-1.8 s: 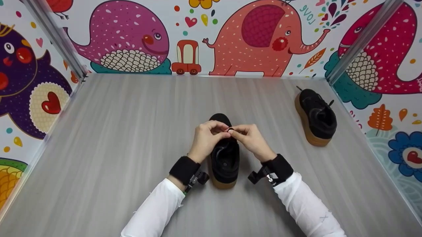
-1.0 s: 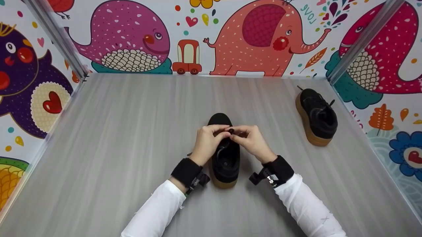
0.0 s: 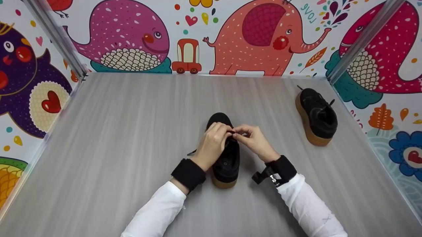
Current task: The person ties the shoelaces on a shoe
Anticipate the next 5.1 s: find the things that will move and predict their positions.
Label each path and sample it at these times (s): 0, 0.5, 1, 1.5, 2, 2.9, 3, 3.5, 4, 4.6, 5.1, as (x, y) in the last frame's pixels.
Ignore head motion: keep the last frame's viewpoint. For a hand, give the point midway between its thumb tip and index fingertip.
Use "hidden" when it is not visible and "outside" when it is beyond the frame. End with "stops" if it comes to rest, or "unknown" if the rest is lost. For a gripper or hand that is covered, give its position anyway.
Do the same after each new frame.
left hand: (231, 134) (232, 133) (231, 134) (232, 134) (232, 134) (228, 136) (227, 136) (222, 136) (214, 138) (219, 140) (219, 140)
right hand: (231, 137) (231, 138) (231, 137) (231, 136) (231, 137) (233, 137) (234, 137) (239, 137) (244, 138) (234, 138) (235, 138)

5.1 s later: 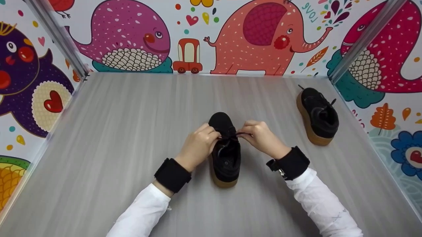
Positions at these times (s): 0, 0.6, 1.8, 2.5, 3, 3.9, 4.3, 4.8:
black sneaker with brown sole: (225, 150) (224, 150) (224, 150) (223, 149) (224, 149) (206, 142) (184, 132) (160, 120)
left hand: (219, 140) (209, 142) (204, 145) (207, 151) (211, 150) (197, 141) (176, 134) (148, 124)
right hand: (236, 138) (245, 138) (246, 143) (243, 147) (235, 151) (214, 143) (194, 132) (171, 123)

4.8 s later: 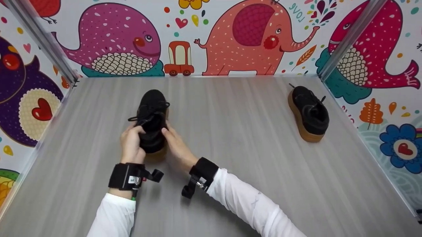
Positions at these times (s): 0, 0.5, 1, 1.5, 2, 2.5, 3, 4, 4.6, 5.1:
black sneaker with brown sole: (153, 124) (128, 120) (118, 121) stops
black sneaker with brown sole: (309, 114) (309, 114) (309, 114) (309, 114) (309, 114) (309, 114) (309, 114) (309, 114) (307, 113) (296, 107)
left hand: (141, 128) (117, 123) (106, 126) (106, 128) (100, 119) (174, 110) (250, 131) (268, 145) (258, 139) (253, 131)

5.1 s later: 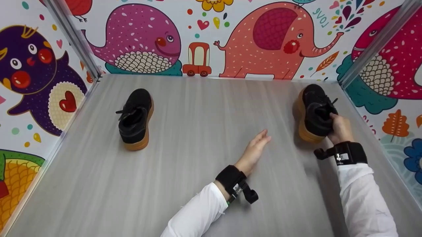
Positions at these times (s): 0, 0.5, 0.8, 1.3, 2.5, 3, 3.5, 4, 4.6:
black sneaker with brown sole: (315, 114) (295, 115) (281, 119) (257, 123) (232, 157) stops
left hand: (268, 136) (267, 127) (266, 124) (250, 128) (223, 163) (222, 161) (223, 153) (234, 144) (234, 141)
right hand: (329, 114) (308, 116) (294, 120) (270, 124) (244, 158) (244, 157) (244, 152) (245, 143) (241, 138)

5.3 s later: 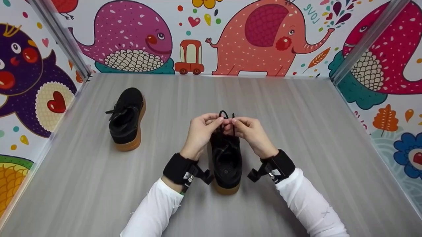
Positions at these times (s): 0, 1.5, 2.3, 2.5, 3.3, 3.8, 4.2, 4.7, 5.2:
left hand: (223, 120) (239, 112) (230, 126) (229, 129) (208, 113) (195, 135) (196, 146) (190, 151) (192, 151)
right hand: (228, 124) (225, 127) (224, 127) (224, 127) (226, 127) (224, 127) stops

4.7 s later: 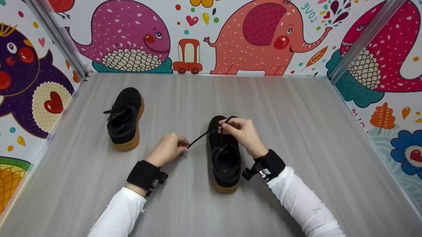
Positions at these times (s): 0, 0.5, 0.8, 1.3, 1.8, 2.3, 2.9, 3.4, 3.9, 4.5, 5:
left hand: (189, 150) (191, 150) (195, 145) (220, 147) (231, 143) (229, 141) (219, 141) (224, 136) (227, 139) (220, 135) (201, 142)

